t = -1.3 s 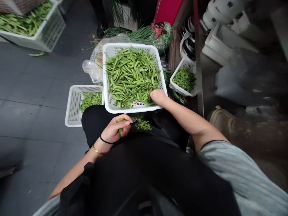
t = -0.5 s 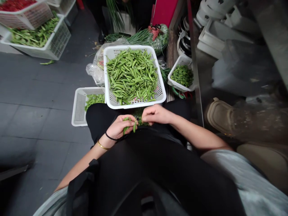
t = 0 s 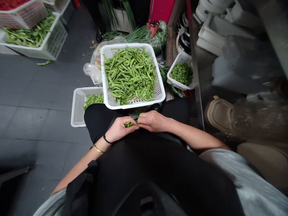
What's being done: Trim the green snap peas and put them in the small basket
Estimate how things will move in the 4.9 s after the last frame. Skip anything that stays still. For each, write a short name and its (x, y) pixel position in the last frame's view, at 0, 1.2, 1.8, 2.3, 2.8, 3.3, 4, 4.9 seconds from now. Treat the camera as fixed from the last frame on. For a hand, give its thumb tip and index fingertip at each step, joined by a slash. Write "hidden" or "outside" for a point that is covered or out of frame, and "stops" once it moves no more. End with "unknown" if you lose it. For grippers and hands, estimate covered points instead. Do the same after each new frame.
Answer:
handful of green snap peas: (128, 125) hidden (120, 122) (121, 127) (128, 129) (115, 117) (121, 119) (124, 128)
green snap pea pod: hidden hidden (130, 117) (129, 126) (135, 125) hidden hidden hidden
green snap pea pod: hidden hidden hidden hidden hidden hidden (138, 104) (126, 130)
left hand: (138, 127)/(137, 127) (127, 111)/(129, 111) (129, 112)/(129, 114) (133, 120)/(135, 122) (138, 128)/(138, 129) (113, 107)/(117, 107) (129, 110)/(131, 111) (131, 122)/(136, 108)
right hand: (138, 126)/(140, 127) (143, 96)/(145, 97) (136, 121)/(138, 122) (150, 105)/(153, 109) (136, 126)/(139, 129) (151, 113)/(150, 111) (142, 109)/(145, 108) (141, 119)/(138, 112)

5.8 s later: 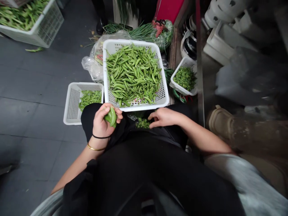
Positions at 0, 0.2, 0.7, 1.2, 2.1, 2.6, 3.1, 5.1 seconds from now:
handful of green snap peas: (111, 116) (120, 120) (127, 126) (127, 128) (130, 131) (131, 131) (133, 130) hidden
green snap pea pod: hidden hidden (143, 116) (131, 122) (136, 123) (135, 121) (136, 121) hidden
left hand: (110, 106)/(113, 109) (123, 113)/(127, 110) (138, 120)/(138, 115) (137, 119)/(131, 121) (142, 123)/(134, 124) (141, 119)/(133, 123) (140, 118)/(132, 123) unknown
right hand: (150, 126)/(150, 122) (146, 100)/(149, 99) (143, 112)/(140, 112) (137, 128)/(139, 128) (142, 127)/(144, 131) (140, 127)/(140, 128) (139, 126)/(141, 126) (142, 98)/(144, 98)

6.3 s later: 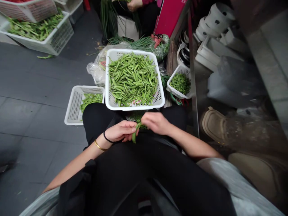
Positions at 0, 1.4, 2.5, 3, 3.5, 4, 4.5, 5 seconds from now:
green snap pea pod: (134, 136) hidden (125, 114) (124, 117) (126, 124) (125, 120) (124, 116) (120, 111)
green snap pea pod: hidden hidden (134, 114) (132, 118) (131, 130) (130, 129) hidden hidden
left hand: (137, 128)/(135, 133) (129, 111)/(129, 114) (135, 114)/(134, 114) (136, 117)/(133, 120) (136, 128)/(137, 128) (138, 133)/(135, 136) (126, 111)/(131, 111) (130, 111)/(128, 113)

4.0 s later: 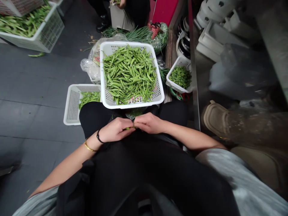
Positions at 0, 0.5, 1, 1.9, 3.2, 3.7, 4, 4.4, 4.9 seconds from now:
green snap pea pod: (124, 119) (122, 115) (117, 110) (121, 113) (118, 121) hidden hidden hidden hidden
green snap pea pod: hidden hidden hidden (133, 107) (133, 118) (112, 116) hidden hidden hidden
left hand: (137, 132)/(134, 135) (123, 110)/(129, 110) (128, 109)/(126, 112) (131, 106)/(131, 113) (131, 121)/(130, 120) (117, 109)/(115, 113) (125, 114)/(127, 112) (125, 110)/(124, 116) (125, 112)/(126, 115)
right hand: (135, 124)/(137, 128) (143, 98)/(146, 100) (141, 94)/(143, 95) (138, 118)/(133, 118) (135, 117)/(137, 120) (149, 121)/(147, 119) (141, 96)/(141, 98) (143, 93)/(142, 93) (140, 93)/(139, 92)

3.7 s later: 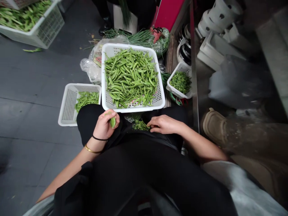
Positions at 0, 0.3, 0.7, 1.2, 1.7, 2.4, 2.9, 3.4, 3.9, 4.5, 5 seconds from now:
small bunch of green snap peas: hidden (120, 123) (116, 123) (118, 126) (124, 125) (123, 126) (121, 126) (117, 125) (112, 123) (122, 124) (124, 134)
green snap pea pod: hidden hidden hidden hidden hidden (144, 117) (146, 119) (148, 122) (151, 124) (130, 118) (135, 132)
left hand: (118, 114)/(116, 118) (127, 119)/(129, 117) (126, 115)/(125, 121) (126, 117)/(127, 120) (134, 117)/(135, 117) (134, 120)/(136, 124) (129, 116)/(130, 119) (130, 122)/(130, 123) (119, 114)/(118, 117) (136, 123)/(133, 126) (136, 134)/(133, 136)
right hand: (150, 127)/(148, 125) (142, 100)/(142, 101) (144, 97)/(143, 97) (141, 97)/(139, 96) (137, 127)/(132, 125) (136, 119)/(136, 119) (143, 118)/(143, 121) (135, 121)/(136, 124) (143, 125)/(144, 125) (135, 119)/(129, 109) (142, 132)/(145, 136)

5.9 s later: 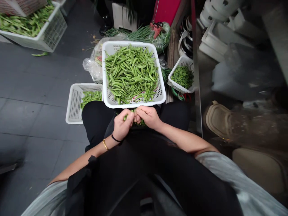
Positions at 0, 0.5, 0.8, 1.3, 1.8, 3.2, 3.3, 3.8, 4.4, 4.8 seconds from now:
small bunch of green snap peas: (125, 118) (121, 121) (119, 119) (119, 120) (132, 101) (126, 120) (125, 121) (126, 115) (108, 111) (129, 133)
long green snap pea pod: hidden hidden hidden hidden (142, 88) (143, 113) (141, 116) (135, 128) (127, 113) (136, 126)
green snap pea pod: hidden hidden hidden hidden (146, 83) (151, 112) (149, 115) (148, 112) (160, 112) (143, 129)
left hand: (132, 112)/(131, 118) (125, 116)/(129, 112) (127, 114)/(128, 113) (127, 113)/(127, 113) (137, 90)/(138, 96) (136, 122)/(134, 114) (136, 122)/(136, 113) (138, 120)/(133, 124) (121, 106)/(118, 111) (136, 129)/(133, 127)
right hand: (138, 111)/(137, 119) (150, 97)/(148, 97) (145, 97)/(143, 98) (142, 90)/(143, 89) (143, 84)/(145, 87) (144, 114)/(143, 114) (144, 115)/(143, 117) (141, 115)/(141, 116) (152, 114)/(152, 111) (140, 125)/(141, 127)

